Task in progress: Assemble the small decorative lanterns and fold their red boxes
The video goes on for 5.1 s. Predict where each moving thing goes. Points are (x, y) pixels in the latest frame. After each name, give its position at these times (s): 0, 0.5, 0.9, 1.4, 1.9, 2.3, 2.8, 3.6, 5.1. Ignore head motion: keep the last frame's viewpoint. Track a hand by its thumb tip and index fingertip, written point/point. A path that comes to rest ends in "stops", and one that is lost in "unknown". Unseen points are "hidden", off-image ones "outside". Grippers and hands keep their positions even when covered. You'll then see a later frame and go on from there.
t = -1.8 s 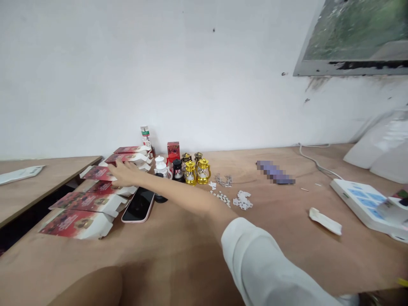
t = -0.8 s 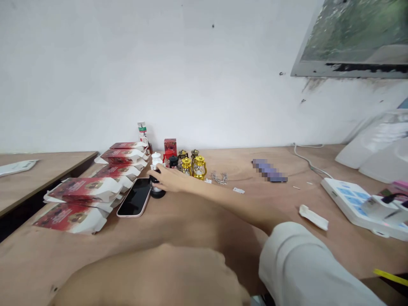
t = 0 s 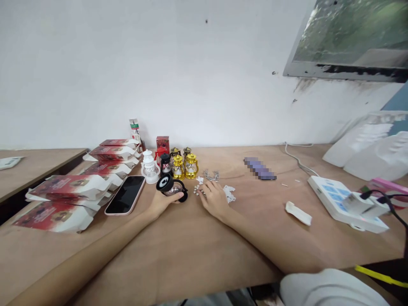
black mini lantern: (173, 188) (182, 188) (184, 191) (185, 193) (186, 194) (182, 188) (182, 188) (186, 192) (187, 194)
left hand: (185, 193)/(180, 186) (186, 191)/(188, 180) (183, 194)/(188, 184) (184, 195)/(190, 186) (186, 196)/(191, 187) (185, 193)/(187, 182) (183, 192)/(186, 182) (186, 195)/(191, 186) (185, 196)/(192, 187)
right hand: (199, 190)/(197, 192) (198, 193)/(199, 193) (203, 195)/(200, 195) (200, 191)/(199, 194) (192, 197)/(190, 199) (201, 189)/(200, 191) (196, 194)/(199, 197) (193, 194)/(190, 195) (193, 195)/(192, 197)

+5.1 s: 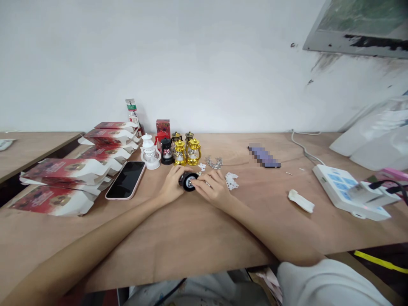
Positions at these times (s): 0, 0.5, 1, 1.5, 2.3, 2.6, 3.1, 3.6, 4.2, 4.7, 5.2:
black mini lantern: (189, 180) (188, 180) (189, 181) (189, 181) (180, 170) (185, 174) (187, 178) (190, 182) stops
small white battery cover: hidden hidden hidden hidden hidden (199, 176) (192, 179) (193, 185) (193, 188) stops
left hand: (186, 183)/(193, 173) (186, 183)/(193, 174) (187, 182)/(194, 174) (188, 182)/(193, 173) (188, 175)/(182, 164) (190, 179)/(187, 168) (191, 183)/(192, 171) (190, 185)/(195, 175) (193, 186)/(196, 177) stops
right hand: (194, 181)/(193, 183) (195, 183)/(193, 185) (194, 183)/(194, 186) (210, 167)/(211, 168) (209, 174)/(211, 171) (200, 176)/(201, 173) (198, 178)/(197, 177) (199, 182)/(193, 185) (198, 184)/(195, 187) (193, 187)/(191, 183) (195, 187)/(194, 189)

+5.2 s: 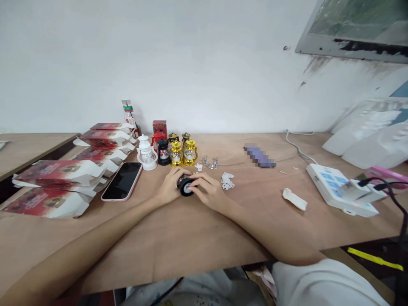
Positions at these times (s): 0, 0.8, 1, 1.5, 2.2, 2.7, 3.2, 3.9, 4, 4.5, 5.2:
black mini lantern: (186, 185) (184, 182) (184, 183) (185, 184) (179, 174) (177, 173) (178, 174) (180, 175) (180, 175) (181, 176) (175, 172)
small white battery cover: (188, 189) hidden hidden hidden (179, 175) (179, 174) (180, 175) (183, 176) (183, 177) (185, 178) (175, 171)
left hand: (191, 185)/(190, 178) (184, 182)/(187, 165) (185, 182)/(187, 165) (184, 183)/(190, 170) (182, 178)/(179, 165) (180, 177)/(177, 165) (179, 177)/(176, 165) (178, 179)/(178, 166) (178, 179)/(178, 166) (177, 180)/(179, 167) (186, 176)/(175, 166)
right hand: (191, 187)/(190, 189) (193, 191)/(185, 187) (193, 192)/(187, 192) (197, 188)/(192, 184) (200, 168)/(201, 171) (195, 165)/(195, 169) (187, 177)/(185, 182) (186, 180)/(180, 182) (186, 180)/(181, 182) (186, 179)/(184, 182) (212, 167)/(211, 169)

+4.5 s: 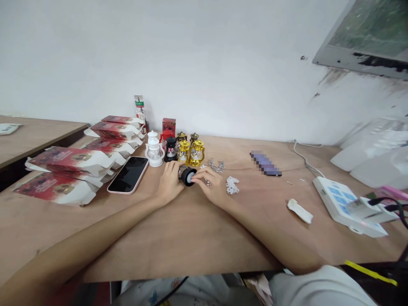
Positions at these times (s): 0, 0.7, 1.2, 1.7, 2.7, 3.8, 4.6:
black mini lantern: (187, 175) (182, 170) (177, 166) stops
small white battery cover: (190, 178) (181, 169) (174, 162) (173, 161) (173, 161) (172, 160) hidden
thin wire lantern handle: hidden hidden hidden (225, 162) (226, 162) (233, 161) (184, 208)
left hand: (182, 179)/(185, 165) (193, 175)/(182, 165) (188, 169)/(182, 164) (187, 168)/(181, 161) (187, 168)/(180, 160) (187, 168)/(181, 162) (182, 162)/(175, 155)
right hand: (193, 178)/(191, 181) (217, 169)/(216, 171) (220, 164)/(220, 167) (228, 159)/(227, 162) (230, 158)/(230, 160) (236, 154)/(238, 156) (187, 217)/(180, 190)

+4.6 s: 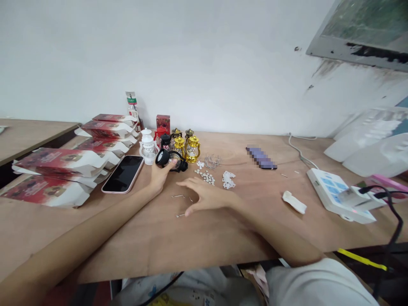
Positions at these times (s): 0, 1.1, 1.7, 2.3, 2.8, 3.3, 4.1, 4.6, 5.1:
black mini lantern: (171, 161) (180, 164) (179, 164) (180, 163) (178, 162) (181, 165) (183, 166) (184, 166) (186, 169)
left hand: (177, 160)/(170, 152) (180, 160)/(181, 159) (178, 160)/(179, 159) (180, 164)/(179, 158) (176, 158)/(179, 158) (179, 161)/(181, 159) (182, 168)/(184, 160) (185, 170)/(183, 160) (189, 176)/(186, 163)
right hand: (184, 214)/(176, 187) (190, 177)/(193, 163) (190, 177)/(192, 163) (193, 174)/(196, 163) (191, 175)/(195, 162) (194, 175)/(195, 161) stops

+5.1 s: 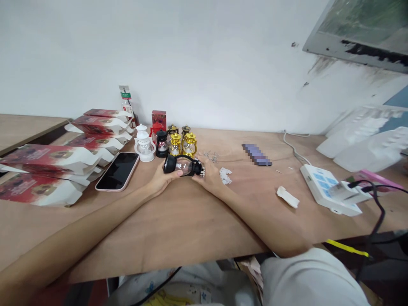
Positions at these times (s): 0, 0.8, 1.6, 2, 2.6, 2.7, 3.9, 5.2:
red and white folding box: (50, 157) (50, 157) (50, 157) (59, 150) (148, 178) (148, 179) (151, 184) (157, 189)
left hand: (185, 173)/(182, 160) (187, 174)/(175, 163) (122, 175)/(122, 145) (79, 158)/(74, 138) (157, 183)/(164, 186) (160, 191)/(166, 192) (160, 191)/(167, 177) (165, 205)/(171, 186)
right hand: (193, 173)/(194, 157) (201, 166)/(196, 158) (175, 194)/(169, 193) (178, 186)/(172, 182) (170, 200)/(178, 199) (173, 197)/(177, 198) (174, 197)/(176, 194) (188, 207)/(181, 196)

